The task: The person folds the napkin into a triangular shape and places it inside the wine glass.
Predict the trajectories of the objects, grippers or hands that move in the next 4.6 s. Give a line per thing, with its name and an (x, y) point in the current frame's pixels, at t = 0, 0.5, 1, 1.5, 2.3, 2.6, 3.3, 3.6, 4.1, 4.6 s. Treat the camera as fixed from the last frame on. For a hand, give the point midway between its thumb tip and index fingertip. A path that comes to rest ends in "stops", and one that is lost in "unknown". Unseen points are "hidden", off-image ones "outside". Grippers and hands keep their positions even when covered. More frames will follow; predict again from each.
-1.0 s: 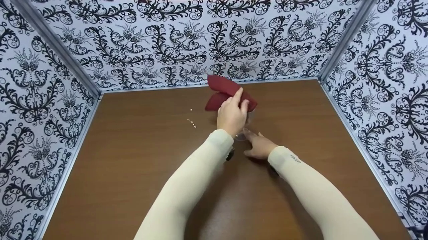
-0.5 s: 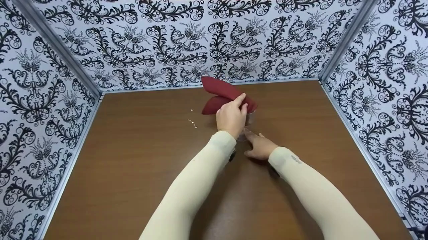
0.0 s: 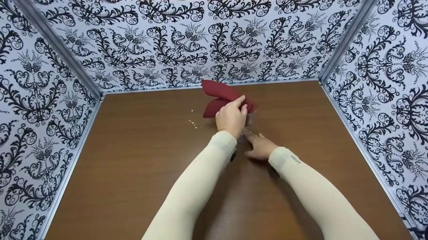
red folded napkin: (230, 98) (234, 99) (235, 101) (235, 100) (236, 99) (235, 99) (225, 98) (227, 92) (235, 89) (243, 98)
left hand: (247, 101) (246, 101) (230, 110) (236, 117) (235, 114) (233, 114) stops
right hand: (245, 143) (246, 143) (247, 143) (247, 143) (247, 144) (242, 139) (231, 107) (233, 103) (241, 96) (250, 92)

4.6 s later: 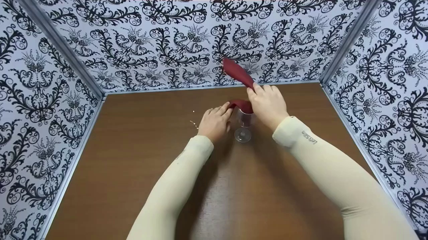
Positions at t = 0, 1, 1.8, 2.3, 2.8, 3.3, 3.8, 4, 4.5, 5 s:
red folded napkin: (245, 99) (254, 106) (250, 110) stops
left hand: (232, 117) (228, 107) (227, 111) (229, 114) (229, 116) (230, 118) stops
right hand: (252, 93) (268, 96) (274, 104) (275, 110) (271, 114) (268, 119) stops

